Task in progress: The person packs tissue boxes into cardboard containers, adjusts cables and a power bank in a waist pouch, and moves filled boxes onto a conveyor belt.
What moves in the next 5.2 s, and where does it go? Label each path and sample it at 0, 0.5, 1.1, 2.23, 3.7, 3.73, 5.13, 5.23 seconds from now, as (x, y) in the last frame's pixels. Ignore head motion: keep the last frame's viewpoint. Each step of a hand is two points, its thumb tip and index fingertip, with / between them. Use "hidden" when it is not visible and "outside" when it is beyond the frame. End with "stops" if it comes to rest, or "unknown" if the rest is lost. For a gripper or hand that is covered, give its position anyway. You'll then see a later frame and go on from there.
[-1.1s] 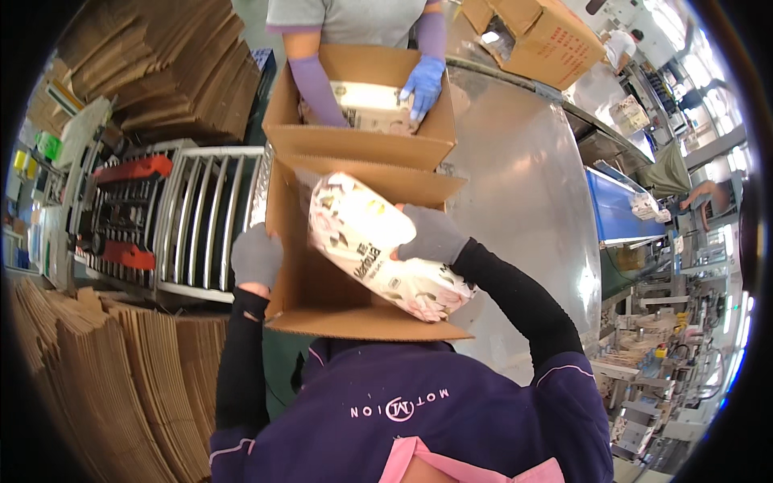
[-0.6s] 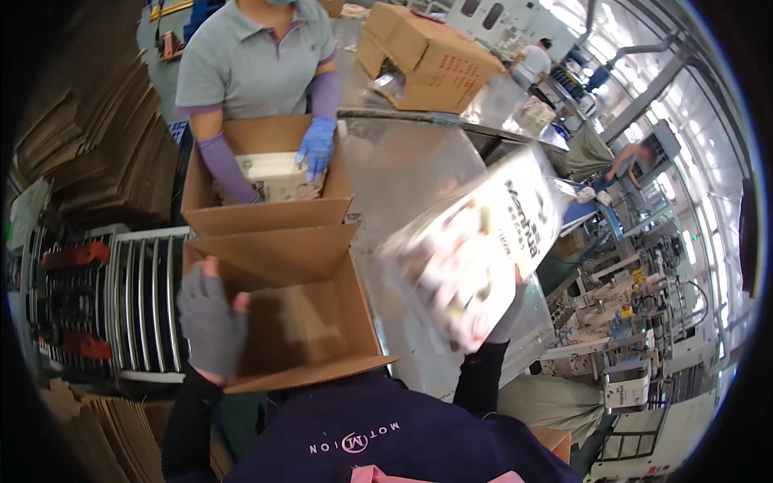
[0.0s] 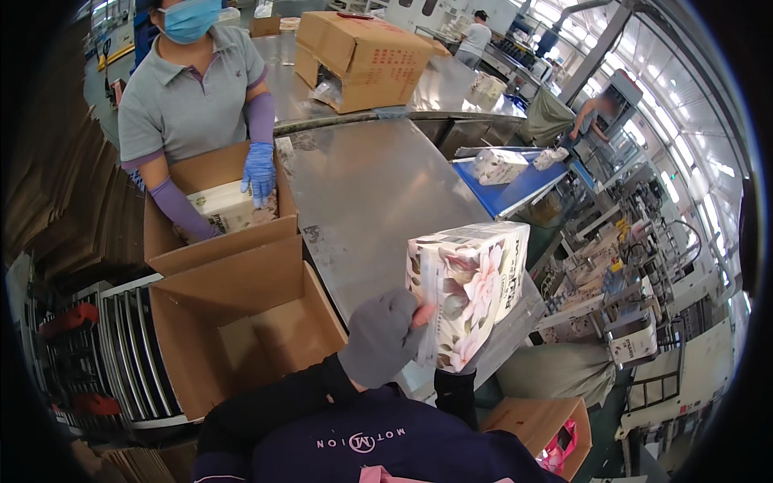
floral tissue pack: (469, 290) (431, 316) (421, 324) (295, 374) (300, 363) stops
floral tissue pack: hidden (568, 168) (568, 168) (568, 168) (568, 168) (568, 168) (412, 231) (385, 223)
left hand: (426, 308)/(413, 306) (432, 316)/(426, 326) (387, 324)/(385, 336) (199, 384)/(164, 365) (307, 390)/(295, 381) (307, 391)/(294, 381) (310, 375)/(299, 367) (312, 378)/(303, 373)
right hand: (458, 326)/(482, 293) (465, 337)/(442, 312) (462, 339)/(432, 316) (325, 328)/(325, 299) (427, 283)/(444, 273) (429, 280)/(446, 271) (425, 222)/(414, 226) (406, 223)/(393, 222)

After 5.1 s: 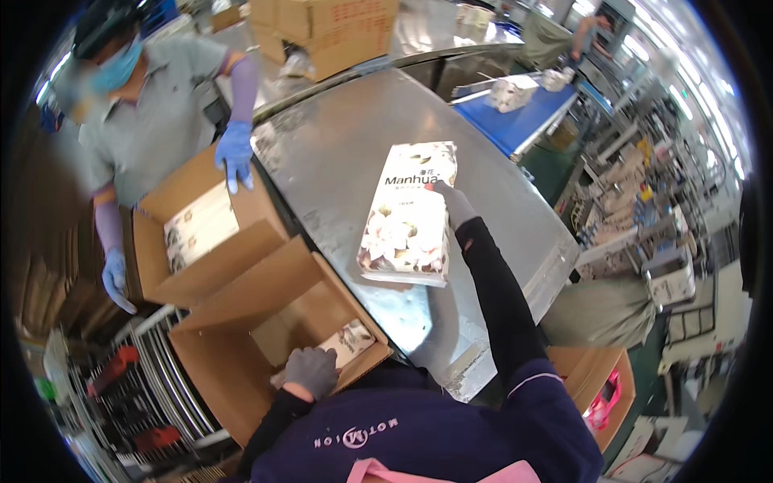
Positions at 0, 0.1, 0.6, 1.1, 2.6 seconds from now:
floral tissue pack: (411, 213) (378, 218) (297, 348) (309, 348) (297, 374)
left hand: (339, 370)/(327, 363) (342, 372)/(332, 368) (345, 382)/(337, 376) (345, 374)/(332, 365) (403, 340)/(404, 299)
right hand: (435, 182)/(424, 187) (411, 192)/(397, 192) (310, 356)/(286, 340) (550, 309)/(559, 301) (506, 315)/(506, 318)

